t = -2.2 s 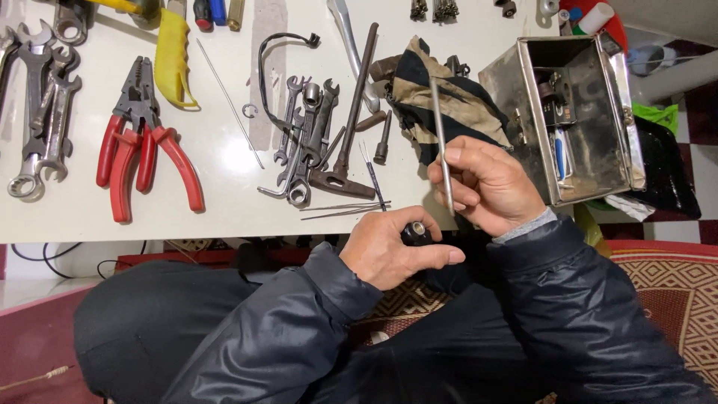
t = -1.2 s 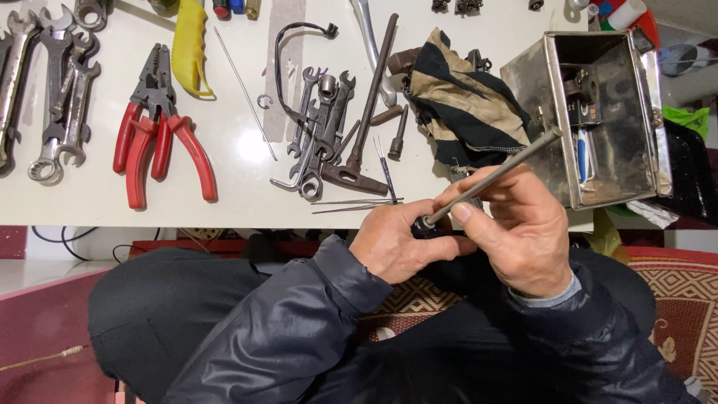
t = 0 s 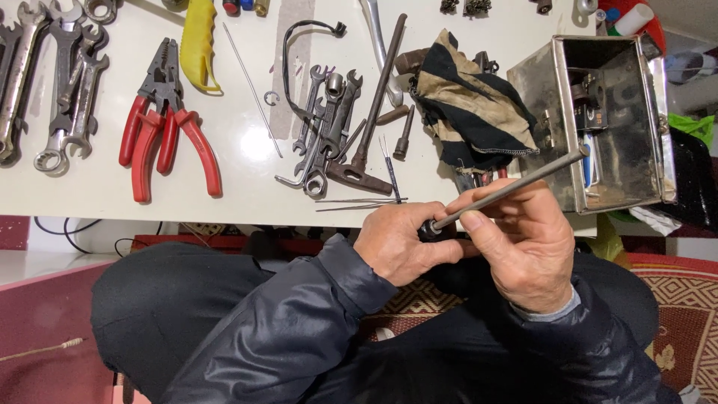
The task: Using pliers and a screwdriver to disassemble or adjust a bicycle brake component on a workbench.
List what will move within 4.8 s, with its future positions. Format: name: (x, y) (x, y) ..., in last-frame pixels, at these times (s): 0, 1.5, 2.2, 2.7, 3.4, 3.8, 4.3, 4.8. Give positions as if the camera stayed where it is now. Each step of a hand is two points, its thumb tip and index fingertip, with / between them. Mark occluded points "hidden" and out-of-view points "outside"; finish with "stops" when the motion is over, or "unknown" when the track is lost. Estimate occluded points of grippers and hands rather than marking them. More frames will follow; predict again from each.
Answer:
long steel rod: (509, 189) (542, 188) (537, 159) (534, 151) (456, 60) outside outside outside
black bicycle component: (430, 231) hidden hidden hidden hidden (349, 157) (376, 163) (378, 168)
rusty T-handle socket wrench: (378, 105) (378, 105) (378, 105) (378, 105) (392, 68) (483, 82) (461, 152) (429, 165)
left hand: (465, 249)/(453, 238) (469, 240)/(478, 211) (461, 223)/(471, 203) (444, 203)/(458, 190) (389, 135)/(414, 137) (364, 96)/(387, 116) (394, 103)/(411, 121) (394, 110)/(411, 123)
right hand: (468, 217)/(477, 194) (493, 217)/(501, 198) (484, 199)/(484, 178) (480, 175)/(463, 142) (367, 131)/(374, 127) (452, 88)/(455, 87) (458, 170)/(460, 157) (408, 150)/(413, 131)

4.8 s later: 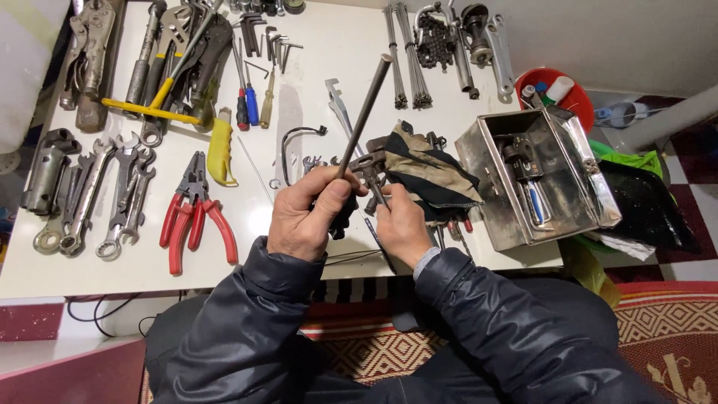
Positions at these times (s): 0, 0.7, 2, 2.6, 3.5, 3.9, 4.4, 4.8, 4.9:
long steel rod: (363, 116) (366, 114) (307, 91) (328, 76) (403, 103) (430, 109) (413, 96) (374, 119) (374, 119)
black bicycle component: (342, 213) (340, 212) (323, 206) (350, 204) (389, 201) (400, 209) stops
black and beige striped rag: (432, 171) (401, 160) (425, 144) hidden hidden (341, 199) (381, 208) (397, 222) (397, 223)
rusty T-handle socket wrench: (387, 211) (390, 226) (390, 226) (390, 226) (390, 226) (390, 226) hidden hidden hidden
left hand: (346, 177)/(360, 184) (349, 175)/(361, 181) (314, 162)/(331, 165) (329, 158)/(341, 150) (377, 179)/(386, 155) (368, 167)/(358, 150) (371, 186)/(377, 174) (410, 224)/(409, 186) (409, 221)/(410, 184)
right hand: (380, 205)/(383, 190) (415, 177)/(428, 168) (440, 165)/(448, 157) (386, 206)/(382, 198) (378, 217)/(381, 182) (396, 228)/(395, 187) (412, 217)/(409, 170) (418, 219)/(411, 174) (417, 217)/(413, 177)

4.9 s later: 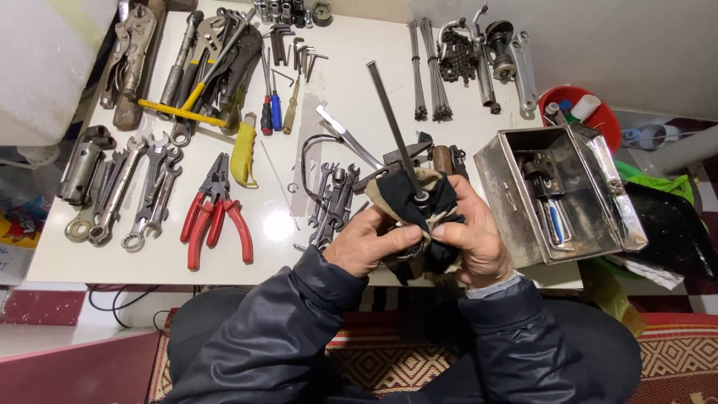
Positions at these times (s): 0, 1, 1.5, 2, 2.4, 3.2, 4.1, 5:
long steel rod: (395, 128) (361, 111) (382, 97) (365, 103) (377, 103) (441, 120) (494, 122) (446, 156)
black bicycle component: (421, 219) (408, 213) (404, 211) (397, 208) (384, 209) (414, 215) (428, 201) (423, 212)
black and beige striped rag: (415, 219) (410, 219) (413, 216) (394, 208) (404, 215) (403, 196) (377, 194) (401, 204)
left hand: (424, 231)/(427, 194) (397, 220)/(404, 185) (387, 211)/(400, 177) (379, 201)/(393, 166) (359, 180)/(397, 177) (407, 199)/(423, 175) (360, 182)/(375, 168) (419, 220)/(411, 185)
right hand: (433, 227)/(431, 187) (431, 221)/(446, 178) (469, 195)/(461, 181) (419, 251)/(419, 237) (473, 214)/(464, 199) (406, 225)/(423, 201) (434, 211)/(448, 197) (414, 227)/(425, 211)

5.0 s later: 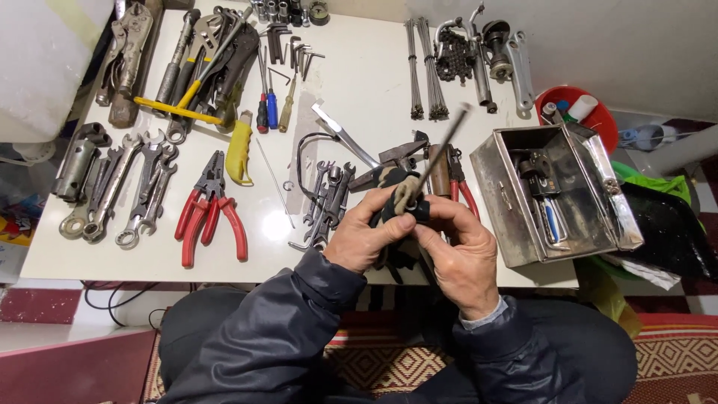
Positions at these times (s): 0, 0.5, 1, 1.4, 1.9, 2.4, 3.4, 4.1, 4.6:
long steel rod: (440, 154) (465, 151) (453, 154) (459, 167) (542, 128) (519, 187) (499, 186) (488, 179) (482, 177)
black bicycle component: (416, 210) (415, 214) (414, 221) (413, 220) (417, 217) (410, 215) (423, 225) (427, 223) (430, 228)
black and beige striped rag: (395, 202) (399, 203) (397, 202) (396, 203) (403, 209) (396, 207) (406, 213) (412, 210) (420, 228)
left hand: (412, 218)/(405, 183) (413, 211)/(408, 186) (417, 213)/(413, 195) (418, 213)/(416, 192) (413, 223)/(414, 198) (410, 219)/(410, 194) (422, 231)/(420, 201) (430, 233)/(429, 205) (436, 231)/(437, 212)
right hand: (407, 225)/(418, 208) (435, 202)/(438, 185) (430, 184)/(427, 165) (430, 188)/(430, 174) (510, 150)/(561, 107) (525, 210)/(495, 180) (480, 198)/(470, 182) (453, 195)/(456, 189) (450, 192)/(452, 190)

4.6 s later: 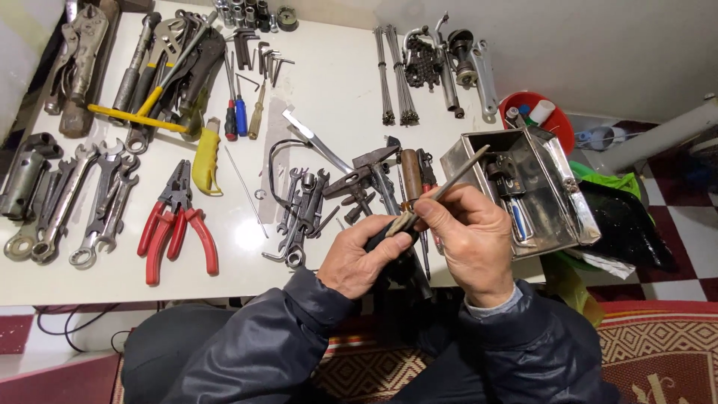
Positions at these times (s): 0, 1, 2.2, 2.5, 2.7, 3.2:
long steel rod: (449, 184) (421, 162) (432, 161) (438, 169) (456, 175) (474, 185)
black bicycle component: (402, 236) (382, 215) (381, 201) (385, 205) (398, 208) (414, 217)
black and beige striped rag: (393, 236) (372, 216) (371, 202) (375, 206) (389, 210) (405, 218)
hammer with dark handle: (384, 193) (390, 208) (641, 169) (646, 164) (563, 190) outside
left hand: (408, 238)/(408, 219) (383, 212)/(388, 205) (379, 199)/(386, 194) (386, 207)/(393, 197) (399, 211)/(407, 204) (419, 220)/(429, 213)
right hand: (419, 200)/(422, 198) (392, 228)/(396, 201) (618, 228)/(647, 170) (630, 232)/(654, 152) (587, 243)/(583, 174) (695, 275)/outside

